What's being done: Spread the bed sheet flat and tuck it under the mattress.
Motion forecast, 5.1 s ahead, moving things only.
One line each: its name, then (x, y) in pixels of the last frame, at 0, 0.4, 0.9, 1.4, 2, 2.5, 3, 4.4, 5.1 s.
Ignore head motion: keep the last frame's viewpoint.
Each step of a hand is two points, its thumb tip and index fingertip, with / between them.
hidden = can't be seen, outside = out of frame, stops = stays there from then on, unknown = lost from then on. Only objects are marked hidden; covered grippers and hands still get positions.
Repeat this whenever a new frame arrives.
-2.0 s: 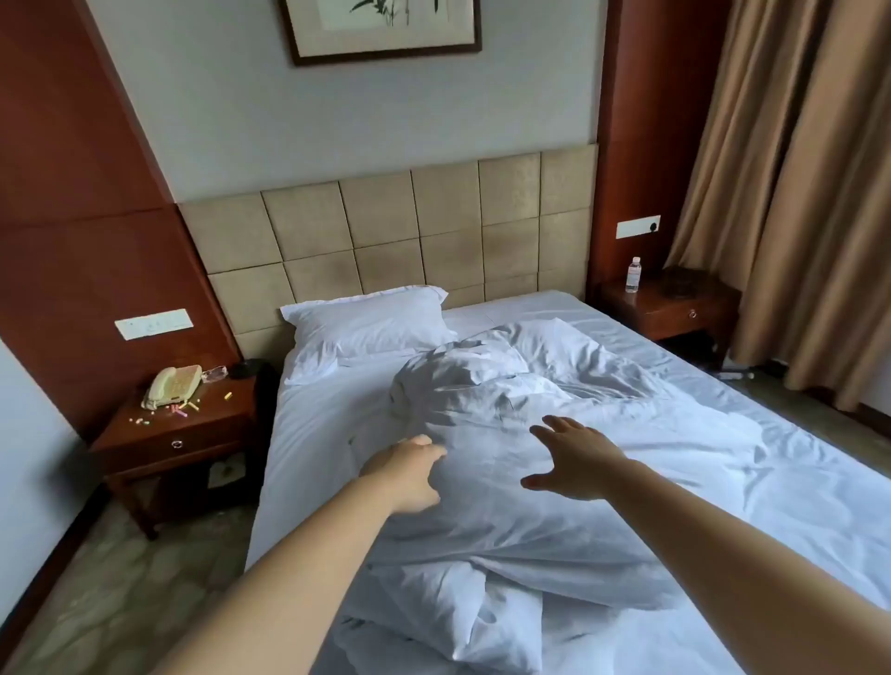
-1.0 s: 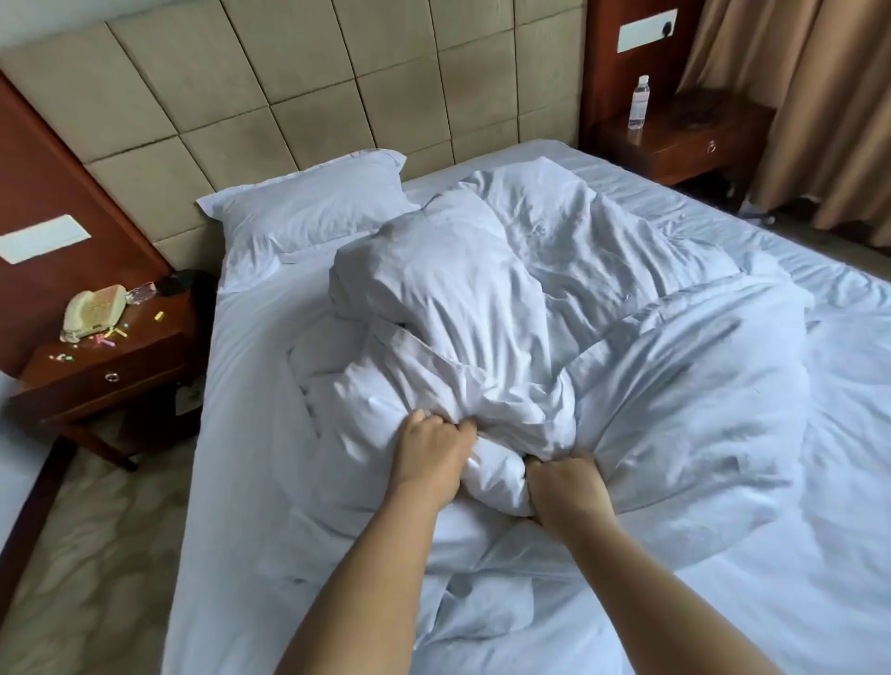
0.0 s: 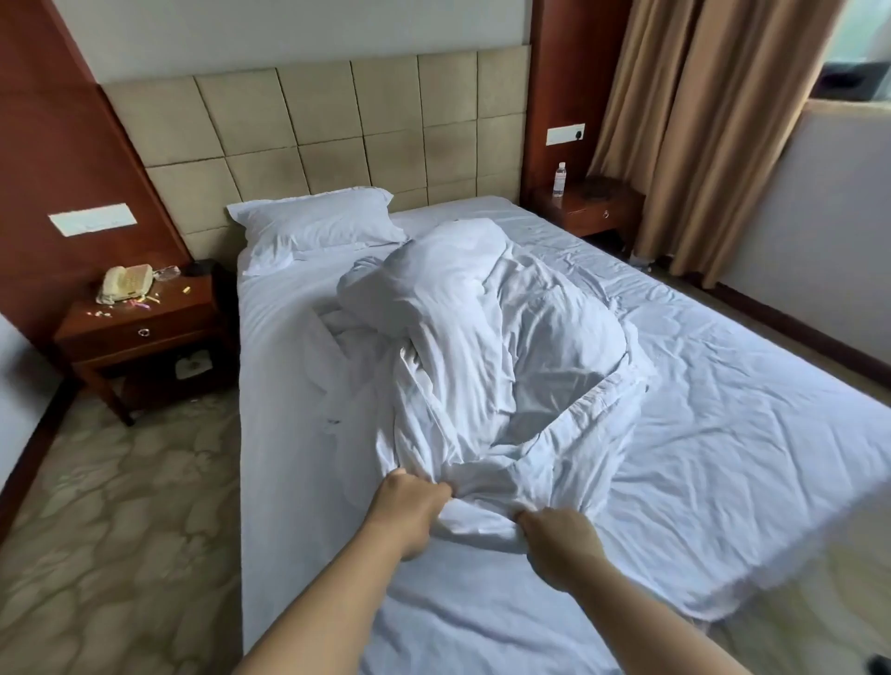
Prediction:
white duvet: (480, 369) (475, 419) (479, 410) (484, 404) (481, 443) (487, 421) (484, 375) (482, 456) (503, 386)
left hand: (422, 507)/(449, 485) (410, 627)/(440, 579) (422, 588)/(469, 525) (410, 506)/(396, 488) (366, 671)/(379, 659) (392, 468)/(367, 444) (366, 392)/(375, 390) (370, 551)/(349, 525) (421, 429)/(415, 421)
right hand: (539, 530)/(514, 512) (499, 644)/(493, 551) (508, 660)/(508, 591) (525, 550)/(520, 534) outside/(516, 659) (414, 492)/(422, 432) (430, 397)/(413, 384) (405, 527)/(378, 477) (463, 385)/(455, 357)

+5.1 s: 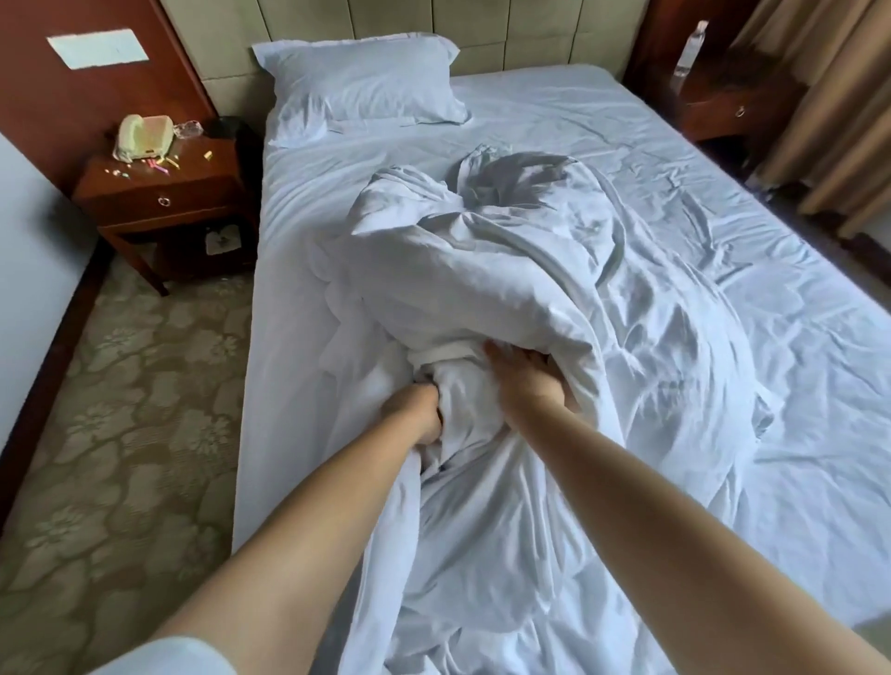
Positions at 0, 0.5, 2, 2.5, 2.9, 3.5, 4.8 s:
white duvet: (550, 390) (535, 431) (522, 468) (516, 485) (498, 579) (521, 480) (481, 540)
left hand: (433, 419)/(428, 401) (393, 438)/(393, 435) (357, 553)/(359, 495) (295, 503)/(309, 512) (192, 647)/(206, 647) (374, 534)/(351, 476) (306, 621)/(288, 556)
right hand: (496, 376)/(493, 332) (410, 501)/(414, 424) (415, 531)/(393, 478) (466, 408)/(443, 359) (414, 500)/(386, 439) (424, 532)/(407, 465) (416, 523)/(397, 452)

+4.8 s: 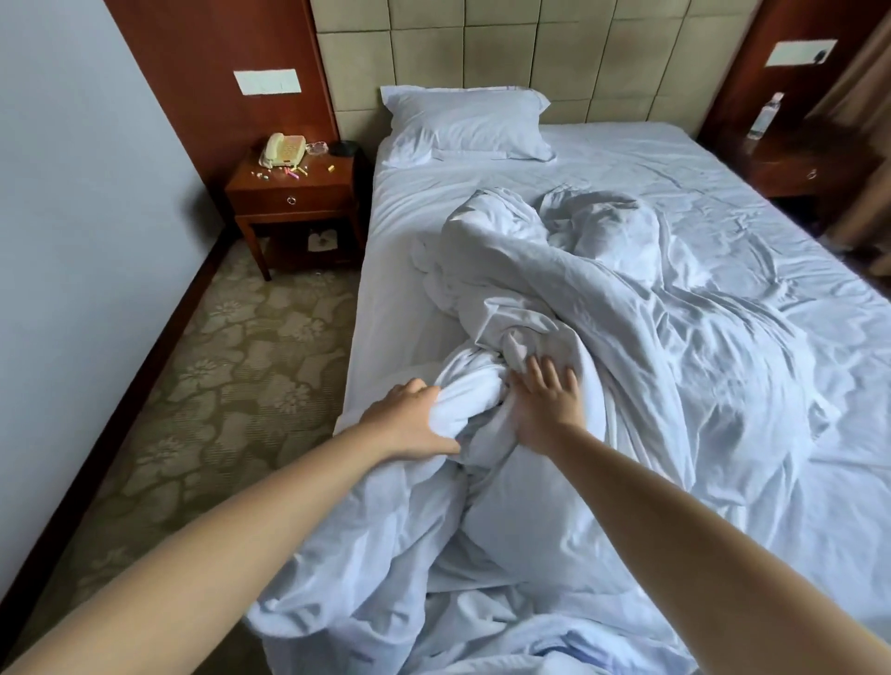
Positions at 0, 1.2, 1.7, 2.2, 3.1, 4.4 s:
white duvet: (585, 411) (591, 398) (560, 409) (539, 375) (449, 384) (289, 459)
left hand: (454, 444)/(437, 408) (390, 395)/(392, 398) (367, 345)/(371, 343) (343, 313)/(358, 303) (271, 279)/(277, 281) (95, 521)/(137, 512)
right hand: (521, 416)/(510, 364) (507, 423)/(524, 352) (390, 427)/(421, 383) (302, 383)/(352, 358) (245, 356)/(281, 302) (39, 590)/(156, 532)

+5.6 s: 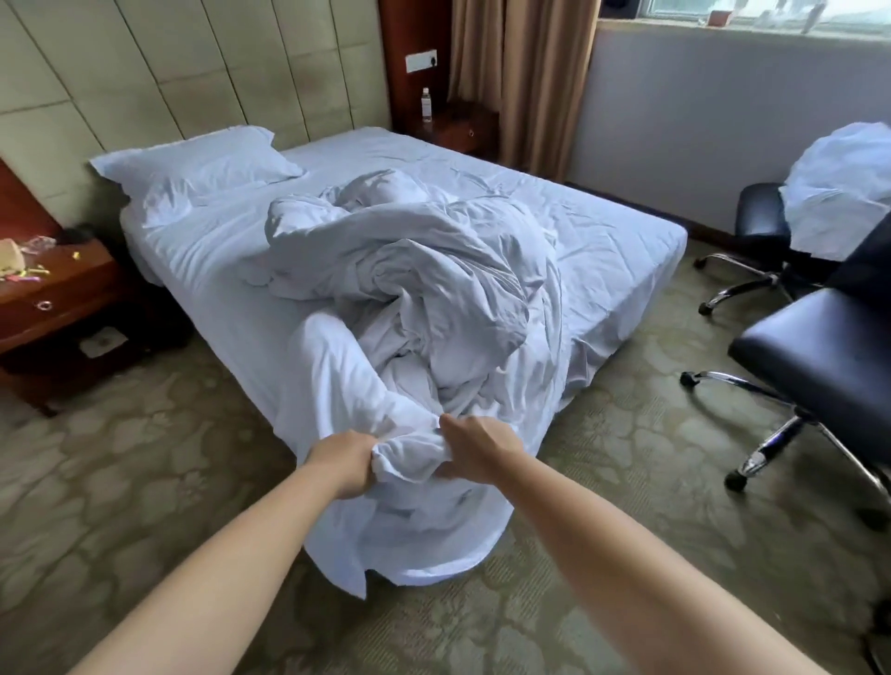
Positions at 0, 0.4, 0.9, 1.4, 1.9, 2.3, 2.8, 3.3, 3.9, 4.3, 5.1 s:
white duvet: (425, 334) (417, 332) (416, 329) (424, 306) (434, 303) (429, 317) (429, 317) (429, 317) (429, 317) (429, 317) (485, 261)
left hand: (372, 464)/(373, 462) (500, 436)/(488, 398) (530, 336)/(520, 329) (580, 245)/(569, 239) (557, 329)/(538, 296) (544, 477)/(523, 450) (517, 398)/(503, 368) (570, 306)/(556, 289) (579, 268)/(559, 261) (560, 273)/(531, 258) (601, 205)/(600, 209)
right hand: (435, 470)/(450, 426) (551, 429)/(542, 395) (561, 352)/(557, 337) (596, 206)/(585, 202) (607, 301)/(575, 290) (570, 386)/(526, 369) (554, 354)/(517, 333) (586, 286)/(556, 268) (589, 252)/(565, 246) (572, 251)/(551, 248) (595, 202)/(591, 212)

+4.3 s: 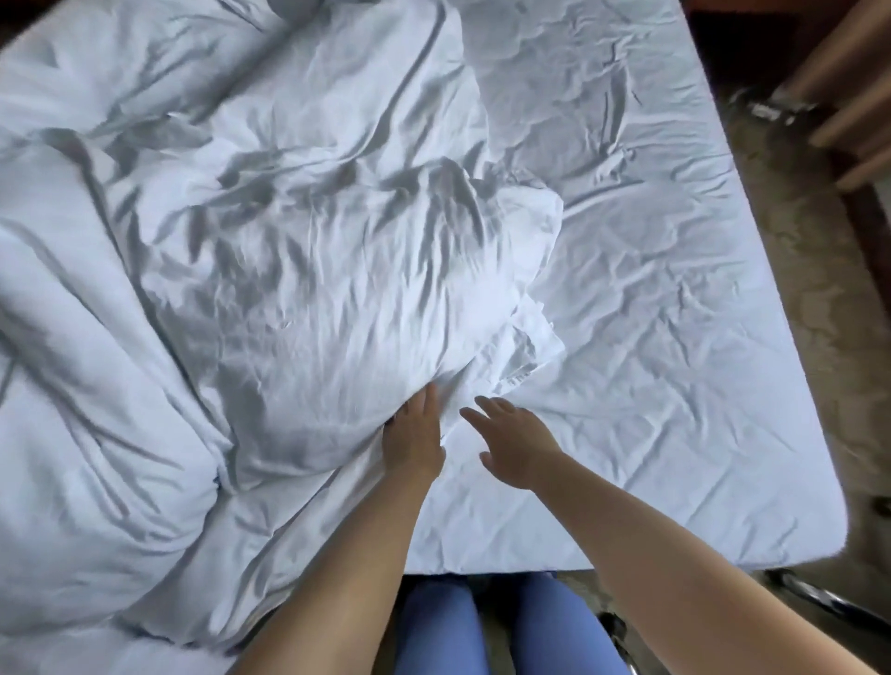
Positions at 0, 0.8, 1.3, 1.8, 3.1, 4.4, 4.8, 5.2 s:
white duvet: (237, 299) (261, 342) (327, 350) (434, 350) (869, 379) (364, 343) stops
left hand: (441, 445)/(426, 378) (561, 465)/(560, 460) (706, 535)/(678, 525) (876, 487)/(822, 489) outside outside (863, 197)/(806, 187) (723, 173)/(680, 170)
right hand: (479, 444)/(462, 398) (593, 422)/(569, 429) (776, 501)/(719, 470) outside outside outside (865, 127)/(809, 131) (726, 115)/(678, 128)

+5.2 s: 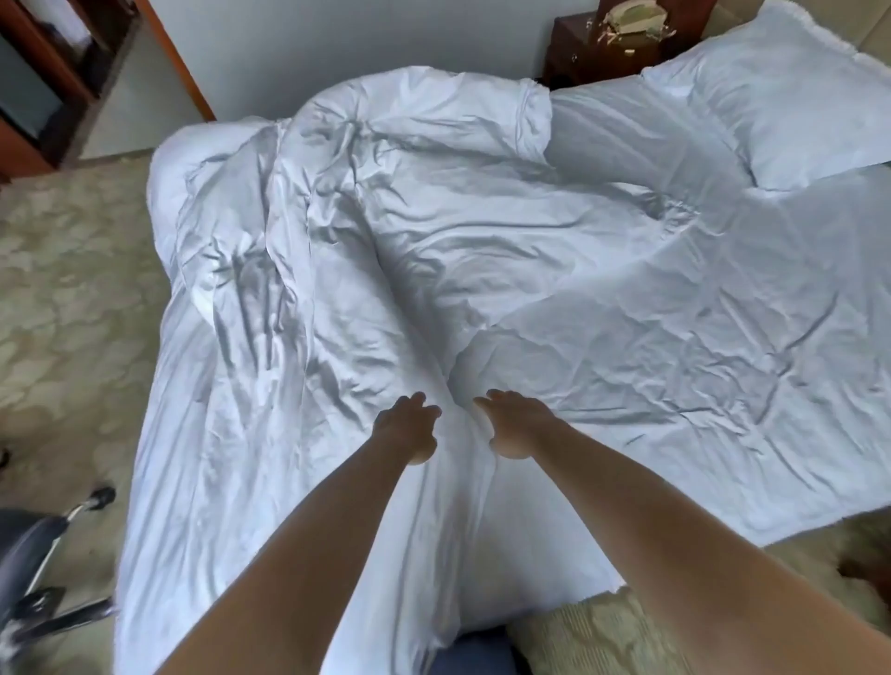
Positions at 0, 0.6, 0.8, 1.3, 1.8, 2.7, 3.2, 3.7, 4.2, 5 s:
white duvet: (355, 292) (356, 303) (352, 319) (374, 302) (418, 313) (628, 472) (729, 496) (737, 474) outside outside
left hand: (427, 432)/(439, 407) (439, 386)/(412, 340) (421, 393)/(402, 346) (458, 369)/(438, 345) (589, 390)/(576, 382) outside outside outside outside outside
right hand: (499, 431)/(472, 391) (488, 369)/(455, 350) (470, 362)/(454, 356) (474, 332)/(472, 335) (642, 360)/(629, 362) outside outside outside outside outside

